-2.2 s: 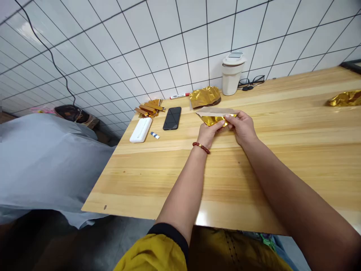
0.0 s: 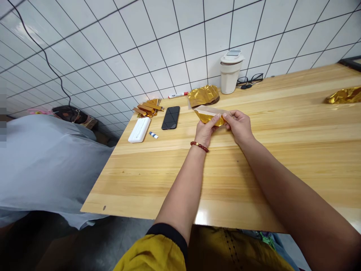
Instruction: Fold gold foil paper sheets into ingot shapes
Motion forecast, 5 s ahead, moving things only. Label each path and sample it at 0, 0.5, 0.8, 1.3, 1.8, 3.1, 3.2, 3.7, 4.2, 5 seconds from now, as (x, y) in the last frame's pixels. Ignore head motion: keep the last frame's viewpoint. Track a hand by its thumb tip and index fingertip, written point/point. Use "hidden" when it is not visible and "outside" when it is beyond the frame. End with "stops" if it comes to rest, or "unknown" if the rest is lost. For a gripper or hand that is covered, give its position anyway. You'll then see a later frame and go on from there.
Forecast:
left hand: (218, 113)/(215, 112) (198, 108)/(209, 108) (216, 115)/(214, 114) (216, 116)/(213, 112) (214, 117)/(213, 114) (223, 116)/(220, 117) (222, 115)/(220, 117) (223, 115)/(221, 117) (219, 115)/(219, 121) (219, 114)/(218, 117)
right hand: (221, 113)/(225, 116) (216, 118)/(221, 120) (218, 115)/(222, 118) (227, 107)/(225, 118) (222, 112)/(222, 118) (220, 112)/(222, 120) (220, 112)/(223, 121) (223, 111)/(225, 122) (224, 110)/(224, 122) (220, 112)/(222, 124)

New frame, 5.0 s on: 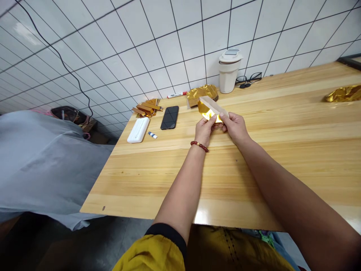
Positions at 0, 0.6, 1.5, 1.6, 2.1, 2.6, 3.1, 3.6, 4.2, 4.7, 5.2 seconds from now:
left hand: (218, 114)/(217, 117) (218, 113)/(217, 117) (218, 113)/(216, 116) (218, 113)/(216, 116) (217, 112)/(216, 118) (220, 115)/(217, 119) (218, 115)/(216, 118) (218, 114)/(215, 119) (224, 117)/(219, 118) (222, 115)/(218, 118) (215, 113)/(213, 117)
right hand: (219, 112)/(221, 123) (218, 113)/(221, 124) (218, 112)/(220, 123) (221, 110)/(221, 122) (219, 112)/(220, 123) (226, 106)/(223, 120) (220, 111)/(221, 121) (222, 110)/(223, 122) (226, 107)/(230, 118) (221, 109)/(223, 120) (224, 109)/(225, 119)

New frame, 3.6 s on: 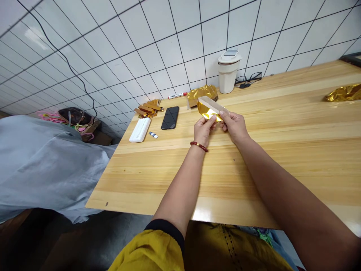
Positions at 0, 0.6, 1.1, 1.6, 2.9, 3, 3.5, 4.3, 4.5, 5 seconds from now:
partly folded gold foil paper ingot: (211, 108) (209, 114) (210, 113) (213, 112) (220, 113) (221, 113) (222, 115) (218, 109) (220, 110) (221, 111)
left hand: (217, 114)/(214, 119) (223, 117)/(218, 118) (221, 115)/(216, 118) (214, 114)/(212, 117) (212, 113)/(211, 118) (213, 114)/(212, 118) (207, 112)/(206, 115) (209, 113)/(209, 116) (213, 114)/(211, 116) (205, 114)/(207, 116)
right hand: (220, 110)/(222, 123) (224, 107)/(228, 119) (219, 110)/(222, 120) (222, 109)/(223, 120) (212, 120)/(217, 121) (212, 120)/(218, 122) (212, 120)/(218, 121) (217, 114)/(221, 121) stops

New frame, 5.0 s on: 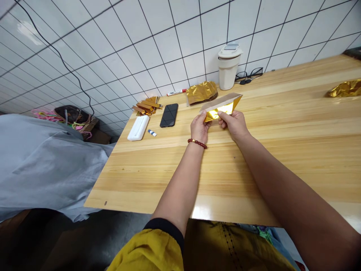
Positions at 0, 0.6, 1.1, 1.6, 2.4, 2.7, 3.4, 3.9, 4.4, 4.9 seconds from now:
left hand: (205, 110)/(206, 113) (207, 109)/(207, 112) (209, 108)/(208, 112) (208, 108)/(208, 112) (207, 108)/(206, 113) (208, 109)/(208, 113) (209, 107)/(210, 112) (211, 108)/(210, 111) (200, 105)/(202, 110) (204, 106)/(204, 110)
right hand: (216, 111)/(220, 119) (216, 108)/(221, 117) (217, 108)/(222, 117) (217, 108)/(221, 117) (214, 111)/(219, 119) (215, 112)/(220, 118) (217, 110)/(222, 112) (221, 104)/(223, 110) (227, 99)/(221, 110) (222, 103)/(223, 115)

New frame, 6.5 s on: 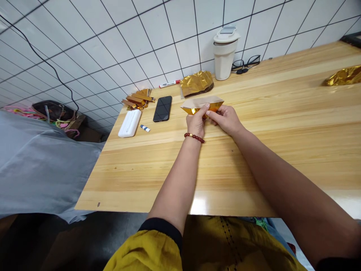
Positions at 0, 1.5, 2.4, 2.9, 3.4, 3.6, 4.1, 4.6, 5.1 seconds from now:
partly folded gold foil paper ingot: (202, 105) (204, 105) (205, 104) (205, 104) (204, 103) (205, 104) (207, 106) (208, 101) (203, 99)
left hand: (208, 99)/(204, 100) (208, 100)/(206, 103) (199, 99)/(204, 101) (208, 102)/(205, 104) (203, 99)/(204, 100) (207, 100)/(204, 103) (209, 104)/(209, 102) (217, 105)/(212, 104) (220, 106)/(215, 105)
right hand: (205, 112)/(209, 117) (205, 107)/(209, 113) (202, 113)/(209, 113) (202, 114)/(209, 113) (203, 113)/(209, 115) (207, 106)/(212, 115) (212, 101)/(216, 108) (217, 98)/(221, 107) (216, 99)/(219, 105)

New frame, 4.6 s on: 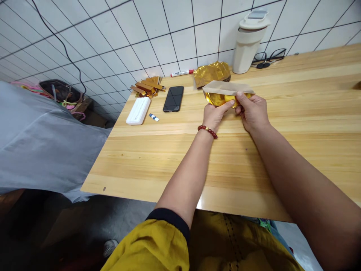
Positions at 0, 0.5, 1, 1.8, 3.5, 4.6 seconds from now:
partly folded gold foil paper ingot: (226, 93) (221, 90) (219, 90) (220, 86) (220, 85) (230, 94)
left hand: (235, 99)/(229, 98) (238, 100)/(233, 99) (226, 92)/(223, 96) (229, 96)/(224, 98) unknown
right hand: (237, 90)/(238, 102) (236, 92)/(237, 99) (235, 91)/(238, 101) (228, 96)/(234, 106) (231, 92)/(232, 103) (230, 97)/(235, 100)

